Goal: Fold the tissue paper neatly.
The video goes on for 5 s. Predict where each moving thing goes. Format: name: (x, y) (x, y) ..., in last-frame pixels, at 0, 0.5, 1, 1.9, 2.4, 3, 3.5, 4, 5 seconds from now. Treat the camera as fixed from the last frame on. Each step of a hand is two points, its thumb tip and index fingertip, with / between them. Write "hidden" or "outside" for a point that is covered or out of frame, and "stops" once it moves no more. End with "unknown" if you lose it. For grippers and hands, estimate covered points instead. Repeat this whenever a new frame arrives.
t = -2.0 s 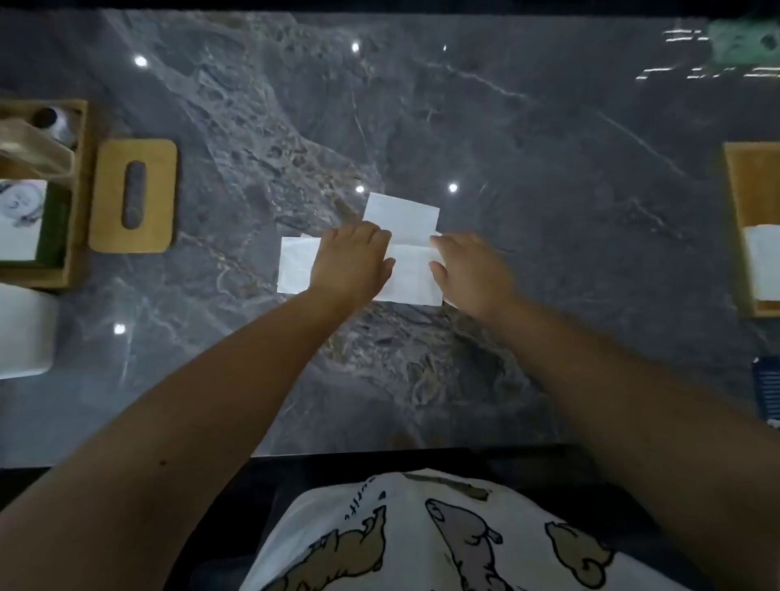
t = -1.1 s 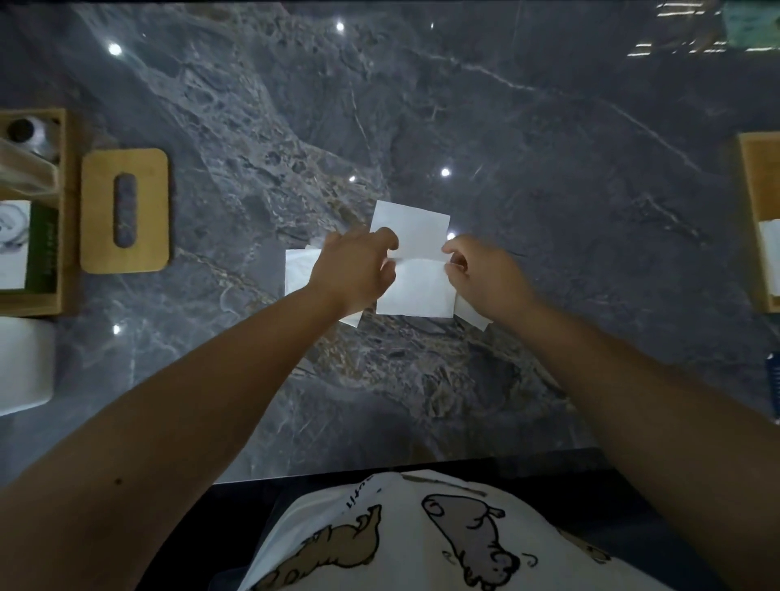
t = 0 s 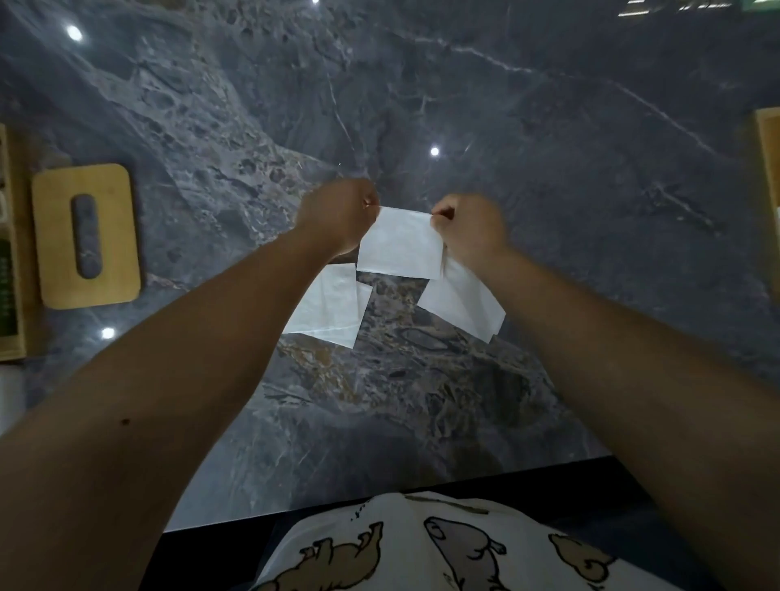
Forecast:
white folded tissues: (401, 244) (401, 244) (407, 242) (467, 300) (467, 292) (470, 290) (471, 293) (450, 297) (300, 333)
left hand: (374, 202)/(375, 207) (379, 206)/(376, 201) (382, 205)/(384, 204) (454, 255)/(449, 255) (455, 244)/(450, 247) (458, 250)/(458, 235) (453, 255)/(454, 250) (424, 271)/(428, 266) (261, 306)/(264, 302)
right hand: (441, 215)/(431, 219) (440, 224)/(429, 215) (443, 223)/(440, 221) (506, 287)/(504, 288) (506, 277)/(503, 279) (515, 275)/(517, 264) (513, 279)/(511, 277) (490, 282)/(483, 280) (333, 304)/(335, 298)

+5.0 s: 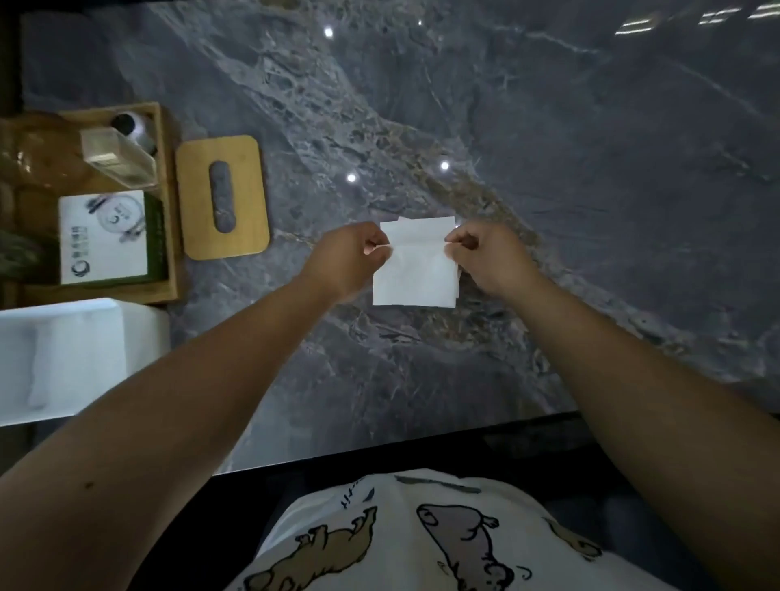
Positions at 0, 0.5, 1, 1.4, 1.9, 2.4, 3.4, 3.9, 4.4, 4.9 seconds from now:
white folded tissues: (416, 273) (420, 251) (423, 247) (421, 248) (421, 252) (423, 258) (422, 252) (422, 253) (420, 257) (446, 234)
left hand: (386, 247)/(383, 247) (390, 220)/(385, 216) (393, 217)/(386, 215) (393, 222)/(385, 213) (388, 225)/(387, 225) (397, 229)/(401, 226) (399, 210)/(401, 212) (404, 225)/(409, 207) (404, 225)/(407, 219) (398, 208)/(390, 198)
right hand: (447, 244)/(445, 242) (447, 219)/(444, 217) (450, 210)/(444, 214) (447, 222)/(445, 203) (451, 226)/(445, 221) (448, 238)/(444, 241) (460, 234)/(457, 237) (451, 241)/(461, 220) (447, 242)/(444, 235) (475, 229)/(478, 232)

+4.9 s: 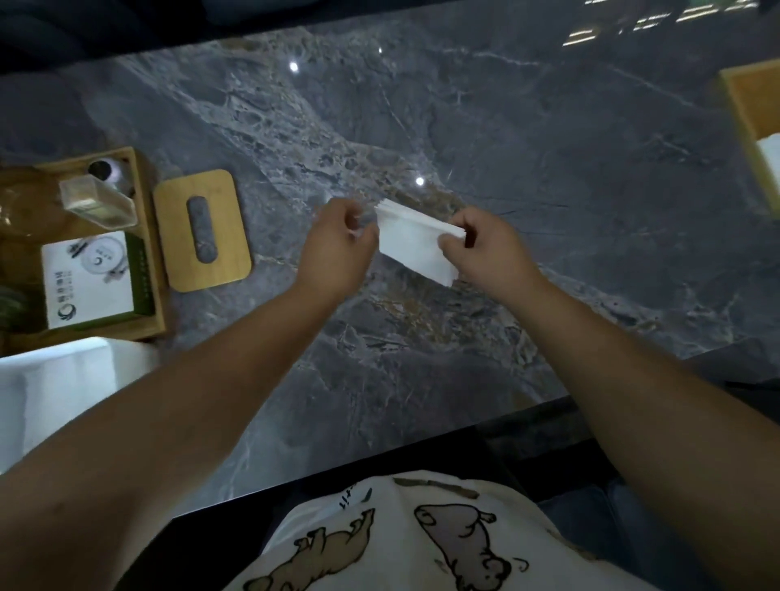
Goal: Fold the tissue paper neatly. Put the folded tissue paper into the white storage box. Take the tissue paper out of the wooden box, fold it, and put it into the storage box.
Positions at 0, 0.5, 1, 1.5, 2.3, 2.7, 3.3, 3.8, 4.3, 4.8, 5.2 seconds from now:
white folded tissues: (418, 241) (430, 282) (406, 288) (391, 305) (138, 387) (59, 400) (93, 395) (86, 404) (71, 408) stops
left hand: (371, 222)/(363, 214) (425, 284)/(435, 276) (388, 311)/(390, 295) (376, 326)/(369, 309) (72, 445)/(102, 436) (15, 454)/(48, 459) (57, 440)/(70, 450) (30, 449)/(57, 455) (57, 429)/outside (317, 322)/(256, 253) (510, 269)/(462, 208)
right hand: (444, 234)/(447, 236) (467, 317)/(465, 288) (422, 296)/(409, 280) (402, 310)/(397, 288) (114, 370)/(111, 360) (15, 383)/(23, 368) (68, 364)/(66, 357) (71, 377)/(73, 367) (108, 373)/(69, 318) (359, 293)/(355, 222) (547, 262)/(555, 200)

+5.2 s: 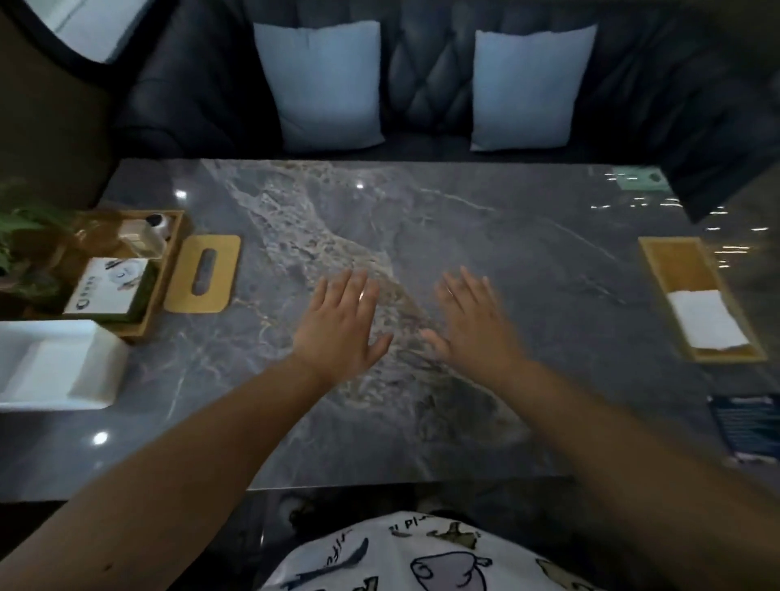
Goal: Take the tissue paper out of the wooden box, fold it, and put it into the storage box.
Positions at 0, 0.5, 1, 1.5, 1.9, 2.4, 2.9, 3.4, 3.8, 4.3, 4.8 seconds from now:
thick stack of white tissues: (707, 319) (707, 319) (707, 319) (705, 314) (689, 316) (686, 316) (706, 315) (687, 292) (569, 309) (377, 356) (307, 344)
left hand: (390, 333)/(367, 282) (527, 330)/(510, 281) (632, 345)/(616, 298) (658, 341)/(639, 301) (642, 326)/(614, 298) (640, 328)/(612, 300) (641, 328)/(616, 299) (649, 264)/(666, 284) (564, 306)/(571, 305) (354, 359)/(350, 354) (282, 362)/(278, 352)
right hand: (425, 335)/(443, 291) (560, 346)/(584, 313) (669, 366)/(697, 337) (727, 328)/(741, 316) (708, 319)/(725, 315) (701, 320)/(721, 308) (724, 310)/(719, 312) (715, 289)/(702, 280) (593, 304)/(588, 297) (398, 348)/(390, 347) (313, 355)/(312, 333)

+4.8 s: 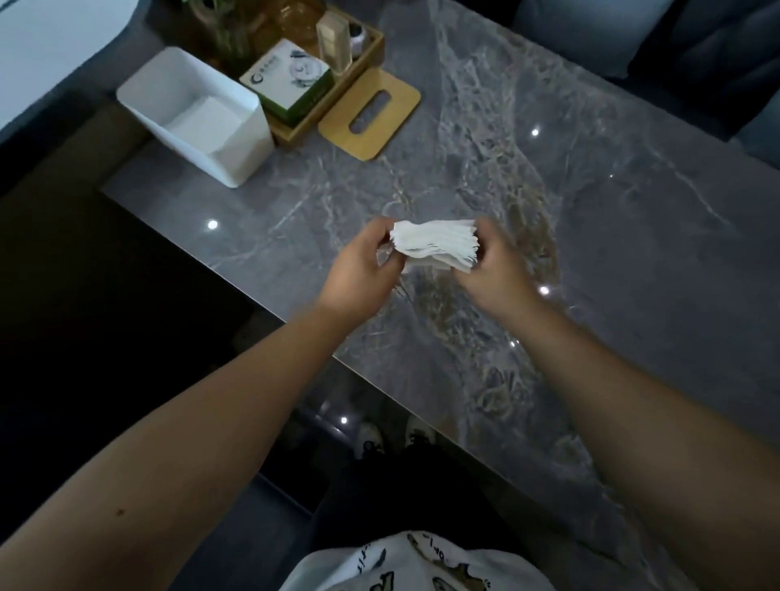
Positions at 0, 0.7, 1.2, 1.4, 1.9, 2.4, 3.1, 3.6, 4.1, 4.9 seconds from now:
thick stack of white tissues: (435, 242) (425, 240) (362, 181) (302, 167) (193, 106) (190, 105) (194, 116) (203, 117) (201, 104) (201, 104)
left hand: (406, 243)/(407, 231) (403, 247)/(403, 233) (326, 172)/(334, 181) (265, 167)/(278, 172) (160, 111)/(174, 122) (165, 107)/(172, 124) (166, 115)/(153, 108) (177, 122)/(179, 142) (160, 100)/(159, 113) (329, 159)/(336, 132)
right hand: (437, 257)/(449, 234) (433, 253)/(437, 231) (379, 166)/(374, 157) (323, 145)/(313, 137) (202, 79)/(215, 72) (194, 83)/(201, 74) (208, 101)/(214, 91) (221, 125)/(235, 135) (233, 89)/(242, 97) (359, 164)/(372, 144)

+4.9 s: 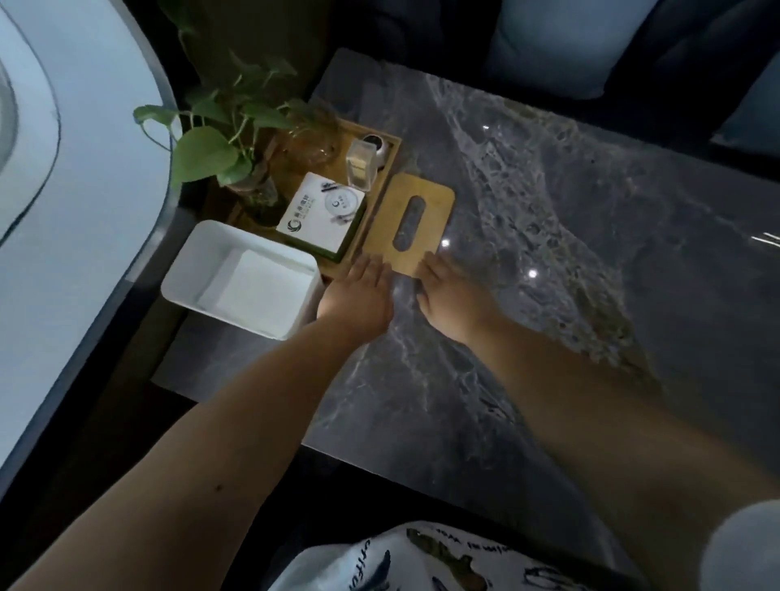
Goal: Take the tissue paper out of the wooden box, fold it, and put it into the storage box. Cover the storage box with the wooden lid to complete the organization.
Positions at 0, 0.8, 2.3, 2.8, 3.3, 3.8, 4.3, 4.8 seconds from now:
slotted wooden lid: (409, 223) (464, 274) (410, 224) (266, 279) (244, 279) stops
left hand: (389, 295)/(384, 260) (445, 344)/(438, 305) (365, 223)/(358, 228) (220, 313)/(229, 323) (210, 311)/(218, 323) (209, 308)/(214, 320) (213, 309)/(212, 319) (229, 309)/(230, 324)
right hand: (419, 291)/(422, 262) (463, 342)/(474, 324) (456, 212)/(452, 205) (280, 240)/(280, 229) (250, 237)/(251, 231) (248, 235)/(248, 227) (252, 237)/(258, 231) (250, 237)/(278, 244)

